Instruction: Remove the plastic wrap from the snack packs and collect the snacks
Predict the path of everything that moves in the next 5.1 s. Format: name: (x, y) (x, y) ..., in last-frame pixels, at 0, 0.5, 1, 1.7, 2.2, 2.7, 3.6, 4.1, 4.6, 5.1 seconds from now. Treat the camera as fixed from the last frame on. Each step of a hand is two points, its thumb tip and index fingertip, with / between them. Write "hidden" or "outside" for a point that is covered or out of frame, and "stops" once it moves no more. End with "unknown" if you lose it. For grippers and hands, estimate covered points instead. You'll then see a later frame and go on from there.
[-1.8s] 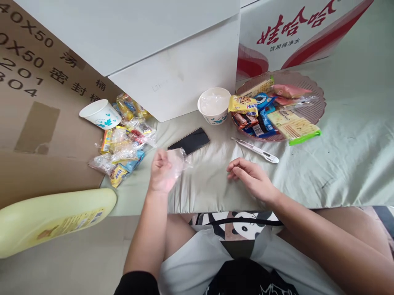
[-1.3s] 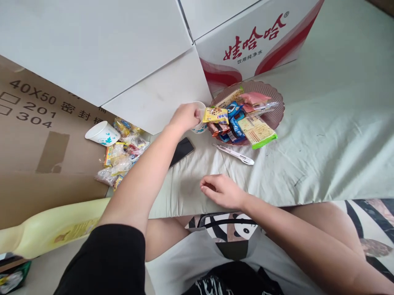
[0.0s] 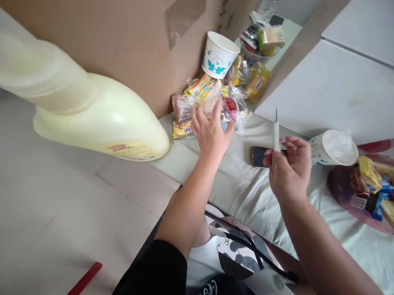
white utility knife: (276, 141) (335, 206) (347, 216) (329, 217) (324, 212) (316, 204) (332, 208) (347, 205) stops
yellow snack pack: (211, 100) (289, 146) (317, 204) (323, 196) (302, 181) (316, 188) (322, 204) (308, 204) (308, 206) (301, 202)
large clear plastic wrap sheet: (211, 97) (309, 135) (331, 215) (321, 198) (303, 181) (316, 189) (321, 200) (308, 201) (308, 204) (303, 200)
left hand: (230, 121)/(224, 105) (267, 155)/(279, 140) (291, 196)/(304, 201) (319, 222)/(314, 206) (312, 190)/(296, 166) (311, 195)/(318, 183) (328, 204)/(304, 185) (291, 170)/(287, 171) (300, 199)/(300, 194) (282, 174)/(293, 174)
right hand: (272, 150)/(283, 141) (313, 208)/(318, 205) (330, 216)/(329, 206) (329, 216)/(316, 213) (331, 218)/(311, 209) (321, 212)/(316, 205) (331, 211)/(331, 198) (325, 222)/(327, 218) (323, 217)/(324, 209) (323, 217)/(322, 211)

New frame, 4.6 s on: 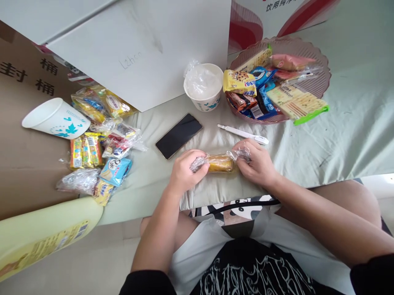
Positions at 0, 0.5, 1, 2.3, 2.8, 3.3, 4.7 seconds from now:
yellow snack pack: (219, 163) (214, 164) (216, 164) (208, 150) (216, 155) (217, 146) (223, 165)
large clear plastic wrap sheet: (217, 162) (212, 162) (218, 160) (198, 153) (206, 157) (206, 153) (212, 166)
left hand: (208, 163)/(208, 159) (183, 155)/(189, 148) (198, 158)/(198, 164) (175, 143)/(176, 154) (180, 144)/(180, 160) (167, 142)/(168, 158) (205, 164)/(196, 171)
right hand: (240, 158)/(231, 154) (240, 158)/(232, 157) (241, 156)/(234, 149) (225, 171)/(217, 157) (222, 174)/(216, 156) (231, 161)/(225, 154) (216, 180)/(217, 151)

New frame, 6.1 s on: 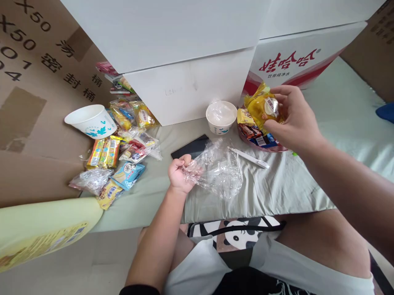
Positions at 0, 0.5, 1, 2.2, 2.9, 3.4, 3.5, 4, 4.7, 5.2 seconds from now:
yellow snack pack: (265, 107) (280, 112) stops
large clear plastic wrap sheet: (217, 169) (221, 168) (228, 213) (233, 181) (252, 188) (243, 181) (241, 178) (238, 181) (235, 178) (227, 178)
left hand: (186, 160)/(181, 169) (189, 158)/(184, 170) (203, 180)/(200, 197) (211, 156)/(201, 167) (230, 175)/(212, 178) (214, 160)/(206, 175) (211, 158)/(204, 173) (210, 162)/(210, 171) (215, 161)/(211, 171) (190, 145)/(187, 168)
right hand: (265, 121)/(268, 93) (272, 125)/(270, 109) (236, 192)/(220, 172) (257, 187)/(242, 169) (280, 154)/(276, 165) (290, 174)/(260, 149) (288, 176)/(258, 150) (275, 159)/(271, 153) (269, 156)/(261, 159) (268, 164)/(282, 146)

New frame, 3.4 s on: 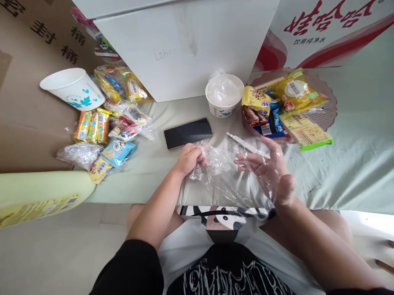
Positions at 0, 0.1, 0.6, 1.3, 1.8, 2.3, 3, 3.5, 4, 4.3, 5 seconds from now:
large clear plastic wrap sheet: (234, 174) (233, 170) (230, 173) (227, 169) (217, 168) (220, 171) (211, 165) (213, 160) (212, 158) (215, 159) (201, 187)
left hand: (207, 147)/(196, 162) (203, 144)/(195, 160) (202, 149)/(201, 159) (207, 148)/(203, 159) (179, 127)/(176, 153) (190, 151)/(189, 146) (178, 139)/(172, 136) (188, 149)/(181, 133) (177, 139)/(175, 135) (180, 141)/(180, 140) (183, 141)/(173, 152)
right hand: (291, 175)/(261, 140) (287, 177)/(258, 141) (276, 154)/(273, 145) (270, 149)/(260, 151) (266, 158)/(289, 138) (260, 163)/(254, 174) (248, 157)/(247, 153) (247, 160)/(244, 147) (253, 158)/(249, 152) (259, 153)/(255, 154) (246, 177)/(235, 163)

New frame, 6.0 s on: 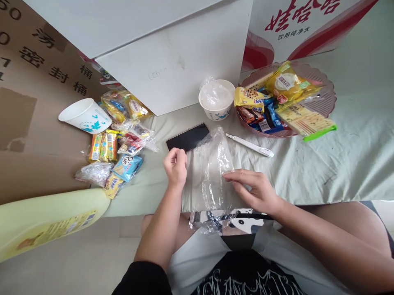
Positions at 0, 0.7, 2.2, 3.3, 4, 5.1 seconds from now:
large clear plastic wrap sheet: (211, 176) (221, 190) (210, 170) stops
left hand: (184, 148)/(182, 161) (207, 172)/(219, 152) (208, 166)/(210, 158) (208, 164)/(209, 156) (208, 163)/(209, 158) (205, 163)/(202, 150)
right hand: (235, 181)/(221, 180) (228, 199)/(214, 195) (229, 177)/(221, 169) (230, 175)/(224, 177) (229, 176)/(223, 177) (231, 175)/(223, 174)

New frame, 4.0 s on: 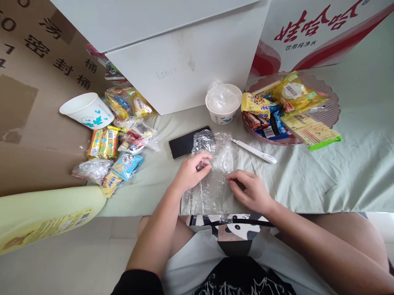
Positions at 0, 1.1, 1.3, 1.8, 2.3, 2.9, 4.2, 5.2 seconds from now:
large clear plastic wrap sheet: (213, 173) (212, 173) (212, 170) (215, 169) (212, 166) (212, 168) (213, 169) (220, 161)
left hand: (211, 166)/(212, 161) (209, 166)/(206, 153) (212, 172)/(210, 151) (211, 166)/(206, 148) (203, 160)/(198, 146) (208, 165)/(207, 156) (209, 165)/(212, 158) (210, 166)/(207, 153)
right hand: (232, 180)/(226, 181) (235, 180)/(226, 178) (234, 180)/(226, 168) (235, 176)/(232, 166) (232, 179)/(223, 171) (232, 178)/(226, 170) (234, 175)/(228, 166) (239, 173)/(233, 169)

